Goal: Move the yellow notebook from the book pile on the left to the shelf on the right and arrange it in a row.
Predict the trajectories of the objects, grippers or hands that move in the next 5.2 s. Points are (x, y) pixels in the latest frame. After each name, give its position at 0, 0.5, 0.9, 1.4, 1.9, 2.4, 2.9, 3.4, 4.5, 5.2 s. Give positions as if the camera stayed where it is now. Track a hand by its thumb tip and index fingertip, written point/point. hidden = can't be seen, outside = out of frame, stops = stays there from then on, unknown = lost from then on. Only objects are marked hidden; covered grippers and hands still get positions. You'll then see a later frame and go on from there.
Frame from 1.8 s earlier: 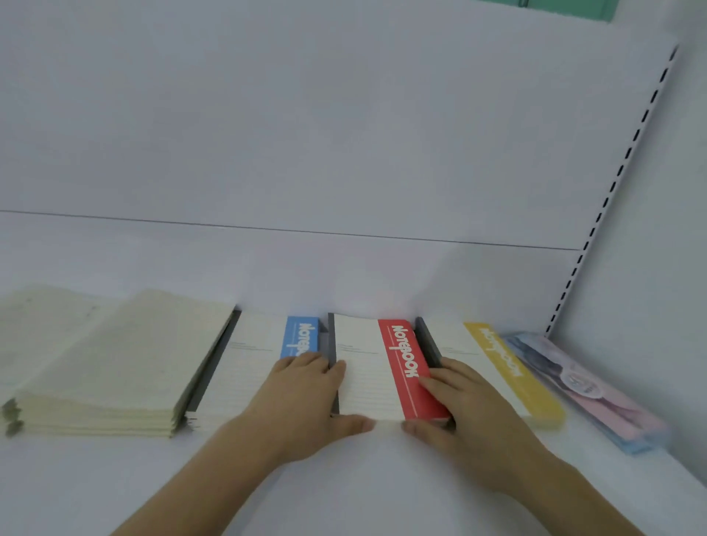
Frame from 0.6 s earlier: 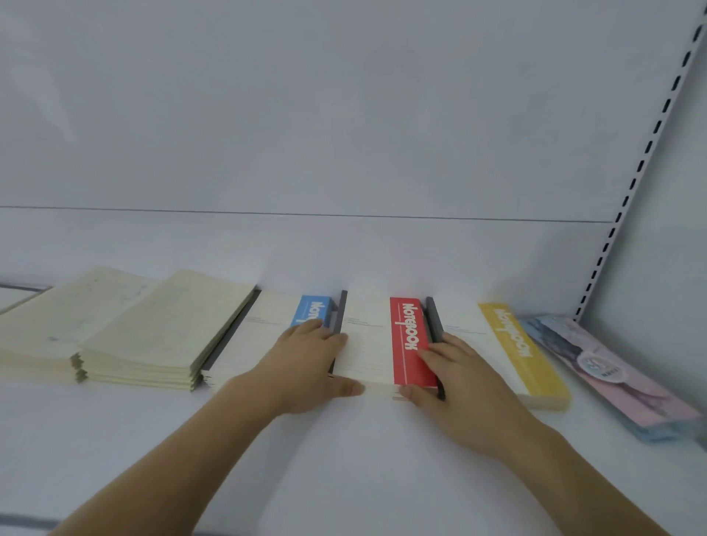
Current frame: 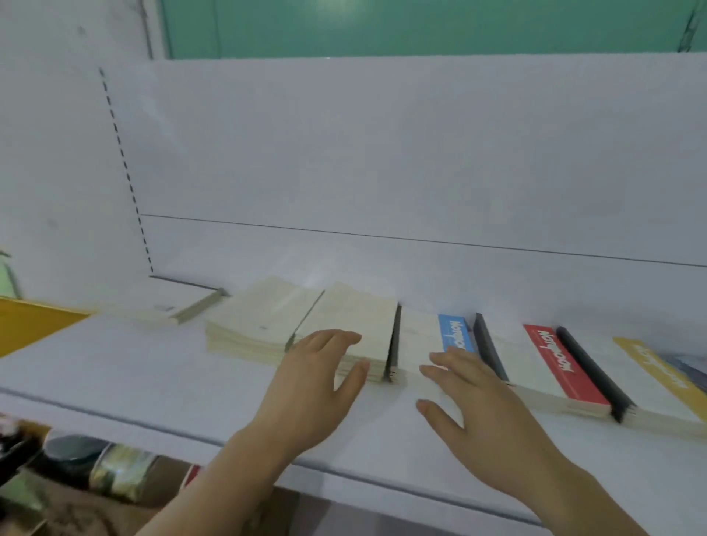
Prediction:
yellow and white notebook: (160, 297) (160, 297) (160, 297) (181, 304) (167, 277) (158, 265) (131, 260) (131, 258) hidden hidden
yellow and white notebook: hidden hidden hidden hidden (111, 289) (132, 280) (150, 271) (133, 255) (437, 387) (700, 401)
left hand: (367, 357)/(362, 333) (95, 346)/(97, 319) (92, 309)/(93, 291) (112, 304)/(126, 289) (88, 271)/(86, 241) (74, 259)/(81, 249) (42, 255)/(47, 245) (48, 252)/(57, 241) (349, 373)/(354, 313) (691, 451)/(646, 357)
right hand: (420, 400)/(417, 366) (129, 370)/(158, 332) (123, 308)/(141, 285) (142, 310)/(161, 323) (132, 271)/(142, 278) (124, 250)/(112, 254) (148, 271)/(158, 275) (123, 260)/(115, 277) (354, 498)/(473, 429) outside

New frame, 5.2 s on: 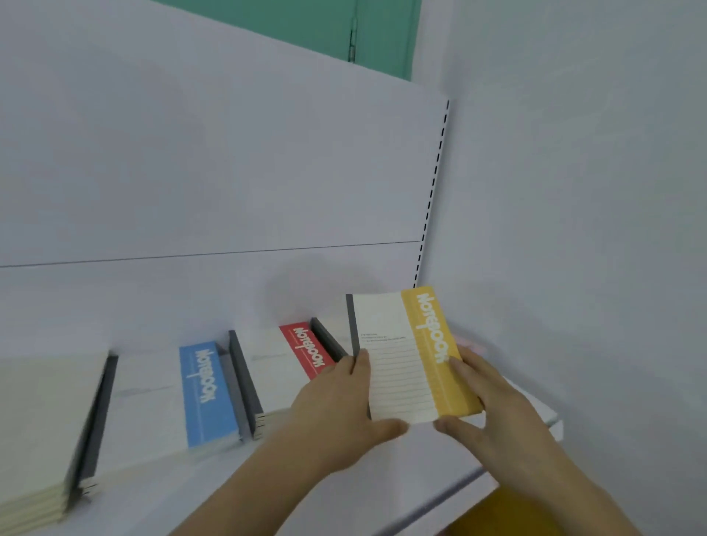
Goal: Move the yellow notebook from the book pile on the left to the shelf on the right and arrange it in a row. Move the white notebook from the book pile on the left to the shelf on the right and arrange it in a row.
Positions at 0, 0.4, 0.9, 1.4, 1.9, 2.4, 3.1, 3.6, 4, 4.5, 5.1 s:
yellow and white notebook: (409, 356) (382, 335) (374, 343) (372, 344) (364, 333) stops
left hand: (409, 412)/(372, 337) (393, 375)/(353, 333) (386, 375)/(350, 366) (387, 372)/(351, 354) (342, 397)/(303, 350) outside unknown
right hand: (433, 420)/(442, 350) (414, 369)/(406, 326) (413, 363)/(396, 337) (435, 358)/(395, 328) (379, 396)/(354, 350) outside unknown

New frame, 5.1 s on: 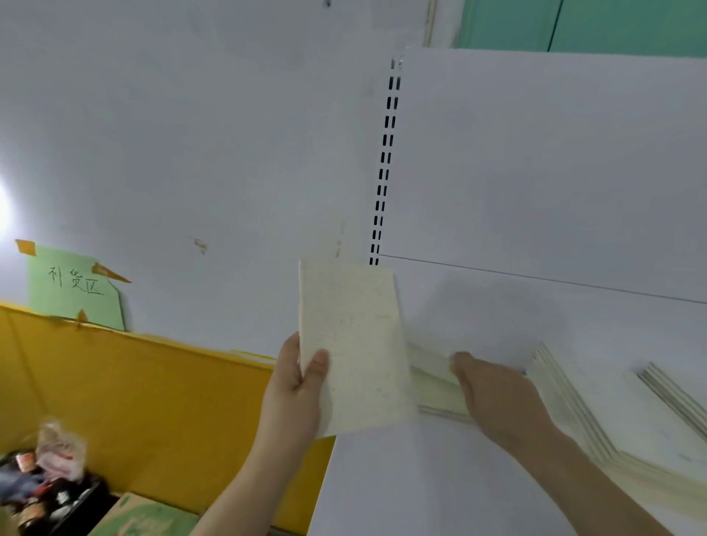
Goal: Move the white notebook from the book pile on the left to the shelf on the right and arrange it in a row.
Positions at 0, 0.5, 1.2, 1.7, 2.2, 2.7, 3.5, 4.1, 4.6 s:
white speckled notebook: (431, 365) (420, 339) (604, 397) (635, 411) (648, 408) (645, 409) stops
white notebook with blue pattern: hidden hidden (396, 374) (396, 374) (396, 374) (396, 374) (410, 374) (407, 345) (380, 344)
left hand: (321, 346)/(322, 330) (345, 336)/(357, 321) (550, 366)/(538, 369) (592, 380)/(566, 393) (657, 417)/(596, 371) (624, 382)/(576, 354) (379, 391)/(360, 368) (379, 355)/(387, 342) (346, 343)/(352, 324)
right hand: (460, 368)/(454, 363) (487, 348)/(469, 359) (689, 434)/(668, 396) outside/(702, 421) outside/(671, 415) outside/(665, 404) (441, 404)/(451, 405) (416, 400)/(408, 385) (457, 397)/(448, 394)

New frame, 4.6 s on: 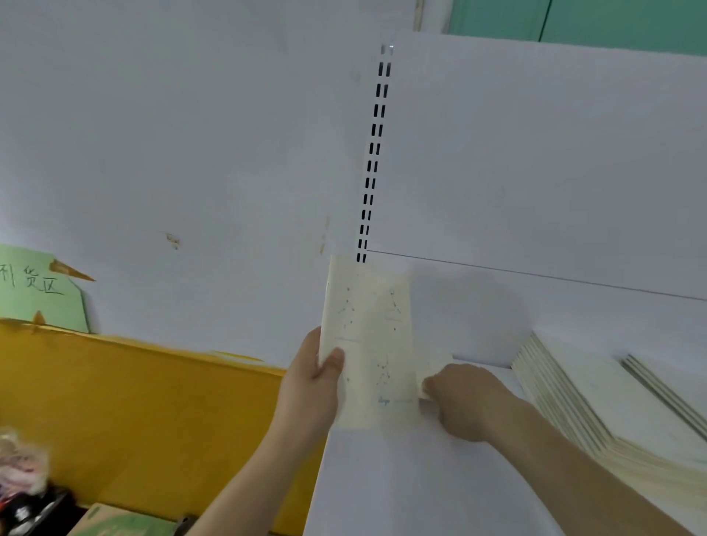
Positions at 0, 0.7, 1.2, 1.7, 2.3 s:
white notebook with blue pattern: (370, 343) (370, 304) hidden hidden hidden
white notebook with pink specks: (431, 370) (413, 316) (509, 357) outside outside
left hand: (336, 344)/(342, 323) (397, 321)/(392, 305) (473, 332)/(478, 339) (649, 358)/(641, 369) outside/(682, 371)
right hand: (448, 394)/(438, 392) (403, 382)/(413, 339) (558, 382)/(581, 343) outside outside

